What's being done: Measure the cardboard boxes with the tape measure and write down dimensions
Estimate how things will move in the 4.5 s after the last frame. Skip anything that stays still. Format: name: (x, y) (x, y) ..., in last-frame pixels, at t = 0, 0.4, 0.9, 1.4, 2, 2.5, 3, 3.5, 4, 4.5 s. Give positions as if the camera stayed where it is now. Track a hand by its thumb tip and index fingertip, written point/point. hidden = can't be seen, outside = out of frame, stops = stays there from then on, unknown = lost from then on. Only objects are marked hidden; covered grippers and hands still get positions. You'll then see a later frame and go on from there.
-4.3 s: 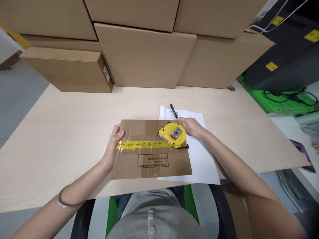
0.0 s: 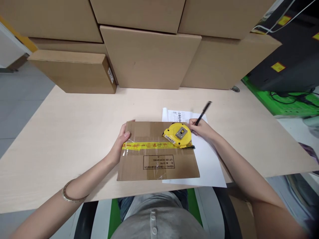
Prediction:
small SF Express cardboard box with yellow tape: (158, 151) (159, 150) (155, 152) (157, 154) (158, 151) (159, 152) (160, 151) (158, 144) (162, 150) (164, 151)
yellow tape measure: (178, 135) (178, 135) (171, 139) (142, 144) (211, 142) (152, 141) (208, 124) (229, 156) (219, 122) (142, 139)
black pen: (203, 114) (177, 118) (177, 118) (177, 118) (177, 118) (177, 118) (177, 118) (177, 118) (177, 118) hidden
left hand: (131, 130)/(135, 121) (130, 133)/(137, 130) (119, 127)/(136, 129) (126, 141)/(135, 133) (127, 144)/(136, 131) (115, 131)/(135, 130) (117, 123)/(137, 130) (111, 122)/(124, 114) (117, 152)/(124, 122) (118, 140)/(127, 134)
right hand: (184, 124)/(194, 129) (181, 120)/(192, 126) (163, 147)/(166, 130) (138, 153)/(125, 136) (205, 151)/(201, 135) (150, 150)/(146, 141) (196, 119)/(198, 122) (223, 151)/(219, 146) (195, 131)/(205, 114) (142, 152)/(135, 140)

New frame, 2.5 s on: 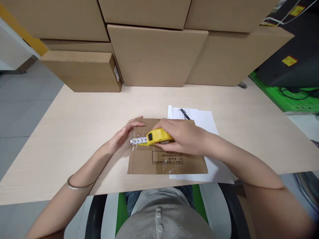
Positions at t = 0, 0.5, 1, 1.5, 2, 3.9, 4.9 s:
small SF Express cardboard box with yellow tape: (167, 147) (167, 146) (167, 139) (171, 144) (173, 145) (163, 147) (162, 149)
yellow tape measure: (159, 137) (216, 120) (239, 150) (231, 115) (151, 134) (232, 125) (170, 116)
left hand: (124, 127)/(143, 126) (125, 120)/(144, 126) (122, 118)/(132, 110) (128, 146)/(133, 117) (128, 135)/(136, 130) (138, 181)/(138, 146) (146, 116)/(156, 116)
right hand: (158, 145)/(155, 137) (204, 114)/(206, 117) (233, 145)/(228, 140) (207, 124)/(216, 107) (153, 145)/(146, 134) (220, 120)/(213, 116) (163, 126)/(159, 113)

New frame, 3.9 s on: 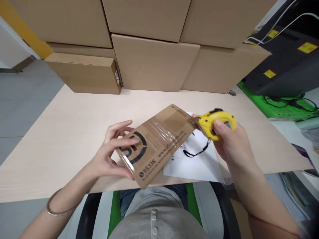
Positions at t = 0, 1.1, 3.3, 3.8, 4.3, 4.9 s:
yellow tape measure: (217, 124) (165, 114) (175, 138) stops
black pen: hidden hidden (185, 119) (179, 118) (205, 121) (201, 120)
left hand: (134, 175)/(136, 141) (144, 115)/(153, 116) (128, 130)/(129, 123) unknown
right hand: (208, 120)/(203, 118) (158, 124)/(156, 113) (187, 114)/(183, 116) (183, 125)/(186, 128) (180, 124)/(186, 124) (180, 127)/(187, 127)

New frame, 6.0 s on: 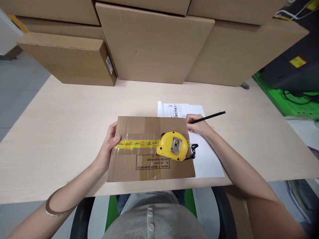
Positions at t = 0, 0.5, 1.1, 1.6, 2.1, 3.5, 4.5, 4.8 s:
yellow tape measure: (173, 145) (173, 145) (173, 145) (173, 145) (173, 145) (108, 145) (212, 140) (138, 146)
black pen: (207, 118) (207, 117) (209, 118) (209, 117) (209, 116) (178, 121) stops
left hand: (123, 134)/(124, 125) (122, 133)/(123, 126) (122, 133)/(124, 125) (121, 134)/(124, 123) (123, 133)/(124, 125) (104, 125)/(129, 127) (119, 141)/(129, 129) (105, 133)/(130, 127)
right hand: (182, 124)/(190, 126) (182, 125)/(190, 126) (183, 125)/(191, 127) (183, 125)/(191, 126) (184, 125)/(191, 125) (113, 152)/(88, 144) (204, 151)/(200, 137) (138, 153)/(131, 146)

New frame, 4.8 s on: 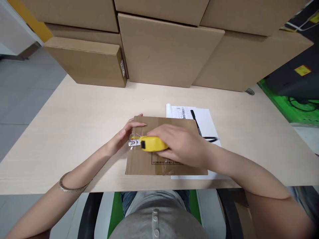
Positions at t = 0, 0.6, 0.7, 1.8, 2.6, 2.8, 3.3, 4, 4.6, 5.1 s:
small SF Express cardboard box with yellow tape: (166, 146) (167, 146) (166, 144) (175, 143) (174, 138) (175, 139) (174, 138) (179, 146) (167, 148) (168, 147)
yellow tape measure: (154, 143) (215, 130) (224, 133) (149, 124) (253, 135) (209, 125) (227, 112) (224, 102) (159, 102) (209, 107)
left hand: (122, 130)/(143, 126) (128, 119)/(146, 127) (124, 115)/(146, 121) (133, 121)/(141, 122) (134, 121)/(141, 120) (133, 122)/(141, 120) (117, 113)/(136, 103) (164, 202)/(168, 144) (131, 96)/(153, 98) (155, 104)/(157, 103)
right hand: (154, 150)/(147, 143) (209, 125)/(209, 132) (216, 131)/(214, 136) (146, 135)/(130, 119) (231, 142)/(231, 126) (195, 139)/(188, 112) (195, 119)/(214, 109) (208, 96)/(209, 105) (150, 114)/(153, 101) (193, 118)/(196, 108)

